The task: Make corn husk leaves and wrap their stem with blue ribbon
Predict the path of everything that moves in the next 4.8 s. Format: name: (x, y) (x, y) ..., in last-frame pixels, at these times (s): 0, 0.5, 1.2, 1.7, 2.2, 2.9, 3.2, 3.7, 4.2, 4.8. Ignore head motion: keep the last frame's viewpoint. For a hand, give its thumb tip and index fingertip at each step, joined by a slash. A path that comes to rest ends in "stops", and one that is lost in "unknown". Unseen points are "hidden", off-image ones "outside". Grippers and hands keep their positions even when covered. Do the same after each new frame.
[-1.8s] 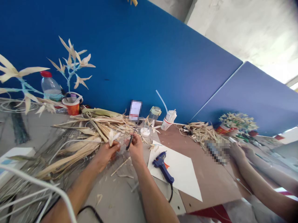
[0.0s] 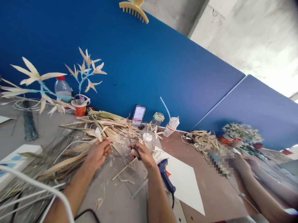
corn husk leaf sprig: (99, 134) (100, 133) (101, 133) (102, 133) (101, 133) (101, 132) (102, 132) (103, 132) stops
black-handled scissors: (134, 151) (133, 155) (132, 157) (132, 157) (132, 156) (133, 158) (133, 159) (133, 159) stops
right hand: (131, 151)/(129, 148) (129, 160)/(127, 156) (128, 160)/(126, 157) (127, 161)/(126, 157) (126, 162)/(127, 157) (133, 164)/(131, 162) (134, 164)/(131, 162) (135, 164)/(130, 163) (135, 165)/(130, 164) (134, 166)/(128, 166)

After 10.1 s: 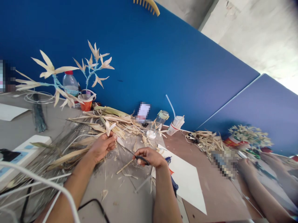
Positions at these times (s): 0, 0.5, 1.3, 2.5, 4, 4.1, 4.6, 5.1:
corn husk leaf sprig: (109, 128) (104, 127) (117, 132) (125, 136) (132, 142) stops
black-handled scissors: (136, 156) (139, 144) (134, 146) (139, 146) stops
left hand: (119, 136)/(114, 138) (116, 133)/(113, 134) (126, 139)/(122, 141) (125, 141)/(129, 138) (129, 148)/(127, 148) (129, 148)/(127, 149) (129, 148)/(126, 148) (129, 145)/(128, 146)
right hand: (137, 163)/(133, 160) (136, 147)/(136, 142) (135, 150)/(134, 149) (139, 137)/(139, 141) (135, 141)/(137, 146) (134, 142)/(137, 146) (135, 140)/(137, 145) (138, 138)/(138, 145)

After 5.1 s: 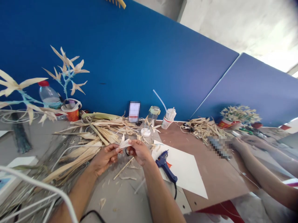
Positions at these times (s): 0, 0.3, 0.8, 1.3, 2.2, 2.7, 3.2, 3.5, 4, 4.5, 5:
corn husk leaf sprig: (123, 143) (123, 143) (124, 143) (121, 141) (107, 134) (105, 133) (105, 133) (107, 134) (109, 135) stops
blue hot glue gun: (164, 164) (164, 164) (164, 164) (164, 164) (164, 164) (164, 164) (164, 164) (164, 164) (164, 164) (163, 163) (169, 159)
left hand: (121, 149)/(121, 150) (121, 148)/(119, 151) (121, 148)/(118, 152) (119, 146)/(116, 149) (108, 140)/(105, 142) (106, 140)/(103, 142) (106, 140)/(103, 142) (108, 142)/(105, 143) (109, 144)/(107, 143) (110, 145)/(108, 143) (111, 146)/(109, 143)
right hand: (129, 140)/(131, 147) (130, 140)/(132, 146) (132, 140)/(134, 144) (140, 138)/(139, 135) (132, 139)/(130, 143) (127, 144)/(127, 139) (135, 137)/(138, 133) (137, 134)/(139, 130) (173, 168)/(174, 163) (165, 171)/(168, 165) (171, 165)/(171, 161)

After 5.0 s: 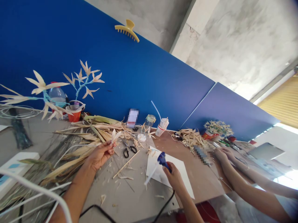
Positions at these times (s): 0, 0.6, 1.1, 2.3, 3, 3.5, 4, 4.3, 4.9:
blue hot glue gun: (163, 161) (141, 155) (131, 154) (127, 155) (128, 154) (127, 155) (130, 155) (148, 155) (158, 164)
right hand: (165, 167)/(164, 164) (136, 163)/(134, 158) (126, 163)/(126, 157) (123, 163)/(125, 158) (125, 161)/(125, 159) (124, 163)/(125, 161) (125, 163)/(125, 162) (146, 161)/(146, 159) (158, 170)/(160, 166)

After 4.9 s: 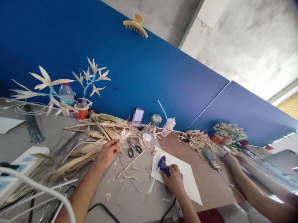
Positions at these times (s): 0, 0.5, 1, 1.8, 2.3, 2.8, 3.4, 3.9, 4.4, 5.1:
corn husk leaf sprig: (123, 136) (124, 135) (126, 137) (127, 137) (129, 140) (130, 139) (129, 140) (131, 141) (129, 141) (128, 138)
left hand: (122, 144)/(120, 141) (122, 144)/(120, 141) (125, 145)/(124, 143) (125, 144)/(125, 143) (124, 144)/(124, 144) (125, 144)/(124, 143) (126, 144)/(125, 144) (126, 145)/(125, 145) (124, 144)/(123, 146) (123, 144)/(123, 144)
right hand: (163, 171)/(166, 168) (133, 146)/(131, 144) (125, 143)/(127, 144) (126, 142)/(128, 143) (130, 144)/(130, 142) (139, 139)/(133, 143) (134, 142)/(134, 144) (136, 142)/(136, 143) (138, 139)/(134, 142) (132, 141)/(131, 141)

